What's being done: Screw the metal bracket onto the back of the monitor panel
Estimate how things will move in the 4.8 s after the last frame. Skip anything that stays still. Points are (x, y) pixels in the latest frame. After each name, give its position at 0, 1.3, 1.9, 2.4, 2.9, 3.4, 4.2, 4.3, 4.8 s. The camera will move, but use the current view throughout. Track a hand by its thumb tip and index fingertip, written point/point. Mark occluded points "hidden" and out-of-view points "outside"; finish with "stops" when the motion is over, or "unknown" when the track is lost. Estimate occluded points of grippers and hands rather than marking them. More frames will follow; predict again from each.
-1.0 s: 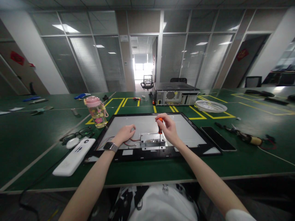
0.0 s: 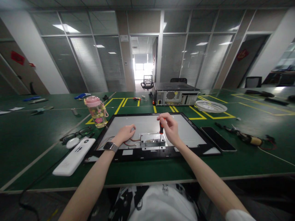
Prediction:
right hand: (161, 118)/(158, 121) (158, 121)/(155, 119) (161, 118)/(156, 117) (157, 121)/(155, 119) (157, 121)/(155, 118) (155, 121)/(158, 120) (162, 119)/(156, 116) (162, 119)/(156, 118) (164, 118)/(159, 114)

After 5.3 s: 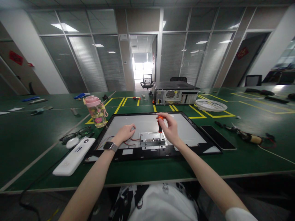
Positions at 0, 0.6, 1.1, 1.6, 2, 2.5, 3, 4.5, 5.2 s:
orange and black screwdriver: (160, 126) (160, 126) (160, 126) (159, 126) (161, 124) (154, 125) (152, 127) stops
right hand: (160, 118)/(157, 116) (157, 120)/(155, 118) (157, 120)/(156, 117) (159, 122)/(156, 116) (161, 120)/(159, 114) (154, 121)/(156, 116) (151, 125)/(152, 118) (154, 121)/(151, 119) (155, 121)/(151, 120)

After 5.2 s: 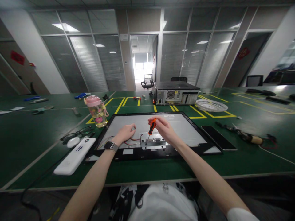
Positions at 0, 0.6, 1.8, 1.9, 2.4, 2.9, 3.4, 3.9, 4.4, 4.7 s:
right hand: (155, 121)/(152, 120) (155, 121)/(151, 117) (155, 123)/(151, 123) (153, 125)/(151, 125) (151, 126)/(150, 121) (149, 127)/(149, 120) stops

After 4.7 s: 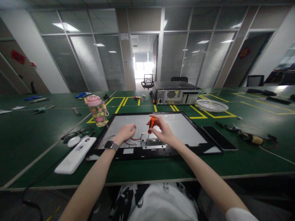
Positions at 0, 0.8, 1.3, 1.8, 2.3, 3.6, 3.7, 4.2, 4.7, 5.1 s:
orange and black screwdriver: (151, 127) (151, 128) (151, 128) (154, 124) (160, 124) (162, 127) stops
right hand: (150, 129)/(149, 116) (150, 130)/(149, 117) (150, 129)/(148, 118) (154, 123)/(154, 111) (157, 121)/(156, 114) (161, 127)/(157, 119) (165, 127)/(161, 118) (162, 126)/(162, 117) (160, 126)/(159, 118) (162, 125)/(160, 114)

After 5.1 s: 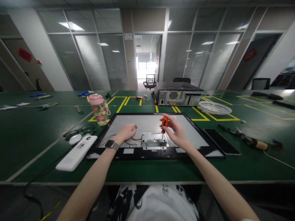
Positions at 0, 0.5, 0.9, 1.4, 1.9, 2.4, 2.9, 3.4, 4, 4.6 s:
left hand: (136, 130)/(137, 128) (135, 130)/(137, 128) (135, 129)/(137, 128) (134, 131)/(139, 126) (134, 132)/(140, 126) (135, 132)/(141, 125) (135, 131)/(140, 124) (134, 130)/(139, 122) (135, 131)/(138, 123) (135, 131)/(138, 125)

